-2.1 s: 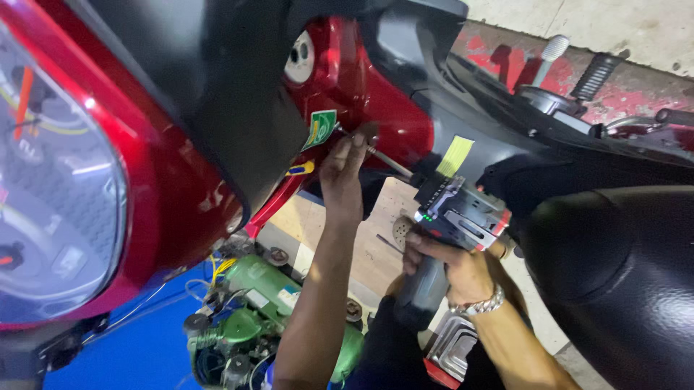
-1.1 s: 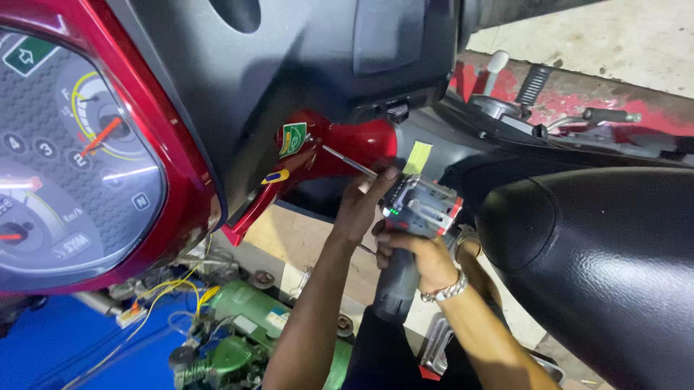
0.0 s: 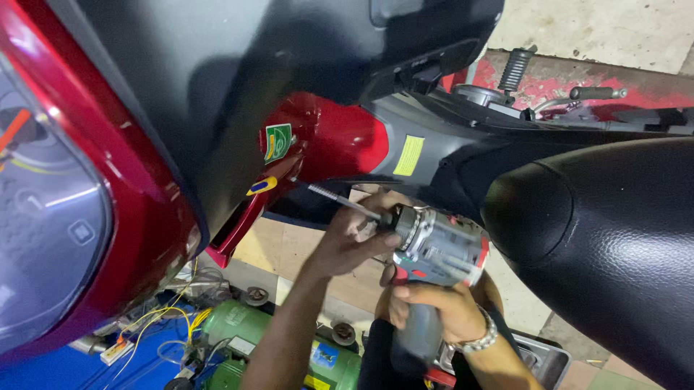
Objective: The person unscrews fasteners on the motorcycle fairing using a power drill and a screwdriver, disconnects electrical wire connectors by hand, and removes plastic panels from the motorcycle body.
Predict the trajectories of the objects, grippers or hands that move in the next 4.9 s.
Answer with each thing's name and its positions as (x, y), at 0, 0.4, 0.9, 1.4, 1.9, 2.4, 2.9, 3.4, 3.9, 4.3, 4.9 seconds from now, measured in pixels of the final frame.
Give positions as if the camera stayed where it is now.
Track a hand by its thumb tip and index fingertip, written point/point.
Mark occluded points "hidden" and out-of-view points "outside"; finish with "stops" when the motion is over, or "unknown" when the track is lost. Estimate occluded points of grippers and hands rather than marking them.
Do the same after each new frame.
grey and red cordless drill: (434, 260) (446, 278) (420, 229) (427, 222) (413, 231) (432, 209) (430, 213) (438, 205) (437, 206) (441, 204) (431, 222)
left hand: (400, 243)/(406, 215) (422, 243)/(421, 219) (331, 157)/(330, 140) (333, 156)/(335, 156) (383, 175)/(371, 167) (430, 177)/(375, 188) (421, 178)/(389, 181) (430, 165)/(399, 170) (433, 174)/(394, 179) (433, 172)/(387, 182) (302, 133)/(314, 133)
right hand: (402, 293)/(392, 283) (412, 297)/(399, 283) (388, 252)/(382, 242) (399, 249)/(391, 235) (399, 243)/(389, 226) (398, 241)/(398, 216) (409, 233)/(404, 203) (409, 229)/(419, 192) (411, 233)/(409, 197) (411, 235)/(407, 208) (396, 247)/(391, 236)

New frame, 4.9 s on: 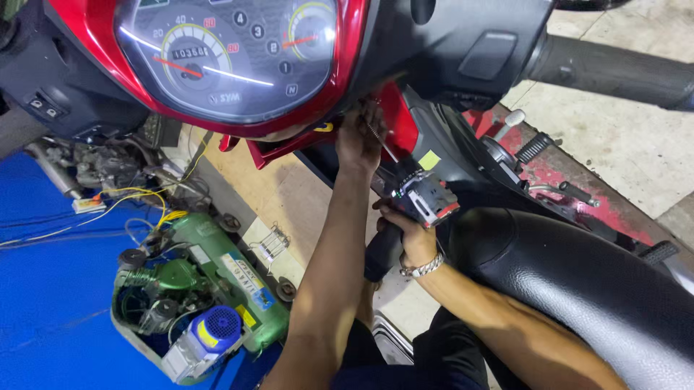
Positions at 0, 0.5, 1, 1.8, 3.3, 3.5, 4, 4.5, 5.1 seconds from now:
grey and red cordless drill: (418, 206) (425, 199) (379, 255) (405, 300) (541, 362) (545, 354) (543, 360) (561, 368) (563, 382)
yellow and blue handled screwdriver: (323, 128) (323, 128) (323, 128) (323, 128) (323, 128) (323, 128) (320, 125) (351, 263) (391, 290)
left hand: (360, 102)/(368, 107) (364, 104)/(369, 103) (337, 174)/(350, 179) (345, 179)/(351, 185) (246, 186)/(214, 168) (252, 134)/(246, 118) (313, 148)/(293, 123) (334, 258)/(353, 245) (312, 301)/(318, 281)
right hand: (385, 211)/(385, 202) (397, 205)/(394, 196) (356, 271)/(358, 262) (415, 297)/(406, 269) outside/(563, 370) (520, 384)/(579, 365) outside/(588, 372) outside/(622, 385) (386, 289)/(371, 279)

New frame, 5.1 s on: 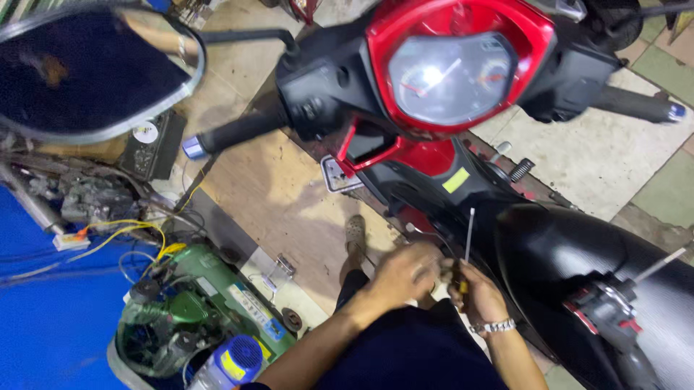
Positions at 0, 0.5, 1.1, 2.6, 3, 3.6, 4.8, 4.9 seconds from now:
yellow and blue handled screwdriver: (464, 271) (432, 248) (452, 241) (444, 246) (442, 253) (444, 264) (421, 183) (407, 168)
left hand: (431, 270)/(436, 254) (390, 154)/(390, 139) (393, 139)/(391, 117) (399, 141)/(383, 116) (396, 142)/(381, 119) (398, 138)/(384, 117) (352, 162)/(340, 146) (351, 161)/(340, 151)
right hand: (465, 267)/(448, 263) (429, 242)/(418, 242) (449, 230)/(437, 226) (439, 242)/(430, 238) (436, 249)/(429, 243) (440, 257)/(431, 253) (403, 172)/(399, 185) (390, 155)/(388, 165)

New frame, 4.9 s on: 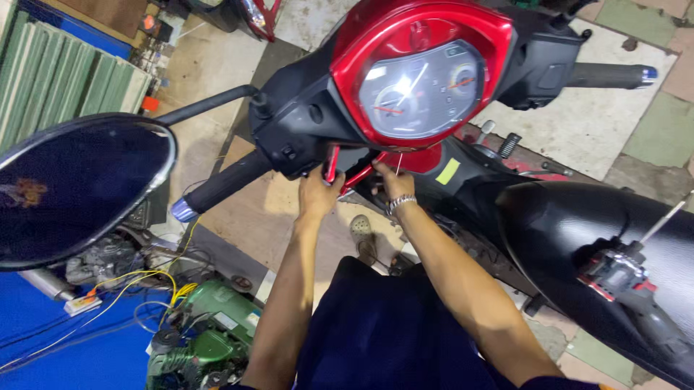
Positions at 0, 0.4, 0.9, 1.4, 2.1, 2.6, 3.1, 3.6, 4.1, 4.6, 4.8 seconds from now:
yellow and blue handled screwdriver: (397, 171) (398, 172) (399, 174) (408, 217) (424, 232) (432, 235) (426, 238) (404, 220) (399, 216) stops
left hand: (341, 176)/(328, 167) (338, 178)/(333, 161) (338, 186)/(322, 174) (377, 148)/(381, 142) (370, 142)/(363, 142) (353, 146)/(347, 146) (352, 148)/(348, 149) (360, 158)/(358, 158) (388, 206)/(390, 199) (370, 159)/(367, 152) (371, 151)/(369, 144)
right hand: (378, 163)/(378, 173) (374, 159)/(374, 169) (380, 165)/(378, 175) (396, 215)/(389, 218) (413, 237)/(404, 236) (419, 239)/(413, 240) (413, 240)/(407, 239) (397, 209)/(383, 197) (394, 196)/(381, 195) (394, 195)/(381, 199) (391, 198)/(379, 201)

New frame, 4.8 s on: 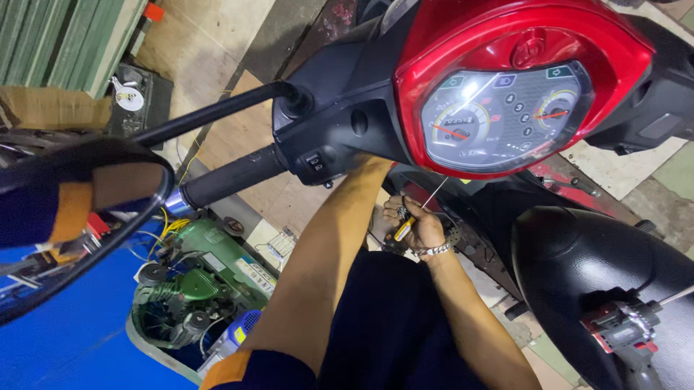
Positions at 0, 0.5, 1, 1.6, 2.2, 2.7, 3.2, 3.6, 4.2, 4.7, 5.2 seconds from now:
yellow and blue handled screwdriver: (411, 221) (412, 217) (411, 223) (421, 229) (434, 230) (441, 232) (435, 230) (441, 242) (444, 247) (445, 249) (429, 216)
handful of small dark fasteners and parts: (404, 212) (407, 205) (404, 216) (413, 223) (426, 223) (435, 225) (426, 224) (432, 237) (435, 241) (436, 244) (420, 212)
left hand: (396, 139)/(395, 129) (398, 185)/(399, 166) (415, 138)/(408, 121) (416, 117)/(407, 98) (417, 110)/(407, 90) (404, 115)/(393, 94) (421, 111)/(413, 87) (422, 110)/(413, 86) (408, 127)/(391, 104) (417, 109)/(406, 90) (413, 170)/(406, 146)
right hand: (408, 198)/(394, 198) (412, 193)/(399, 187) (411, 201)/(395, 199) (423, 208)/(406, 203) (435, 212)/(420, 206) (444, 212)/(428, 206) (436, 212)/(420, 208) (442, 224)/(425, 219) (443, 230)/(426, 224) (444, 231)/(427, 225) (432, 198)/(414, 194)

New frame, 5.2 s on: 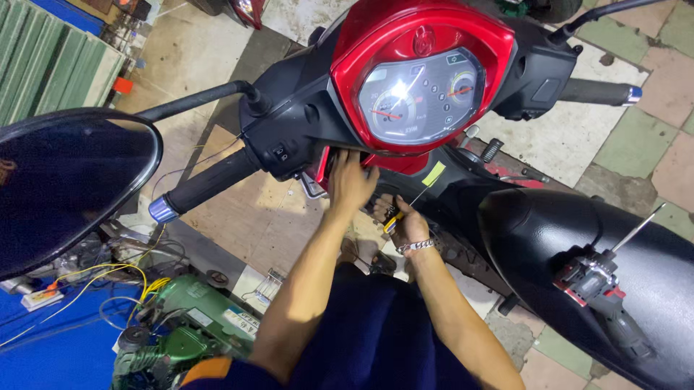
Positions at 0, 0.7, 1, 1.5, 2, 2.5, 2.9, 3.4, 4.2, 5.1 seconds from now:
yellow and blue handled screwdriver: (400, 214) (405, 229) (407, 229) (352, 253) (266, 224) (274, 198) (281, 203) (298, 184) (300, 179) (301, 177)
handful of small dark fasteners and parts: (391, 212) (398, 225) (399, 225) (342, 256) (265, 232) (279, 197) (275, 176) (317, 173) hidden (317, 172)
left hand: (375, 172)/(366, 152) (363, 172)/(359, 151) (355, 175)/(350, 160) (324, 234)/(338, 244) (264, 216)/(272, 219) (280, 184)/(283, 192) (282, 171)/(281, 178) (311, 178)/(313, 179) (316, 178)/(319, 177) (307, 178)/(304, 177)
right hand: (399, 198)/(383, 197) (402, 213)/(387, 213) (403, 211)/(388, 211) (341, 247)/(335, 245) (266, 227)/(271, 228) (262, 200)/(263, 198) (277, 198)/(277, 197) (301, 183)/(302, 181) (302, 176)/(305, 176) (301, 173)/(301, 174)

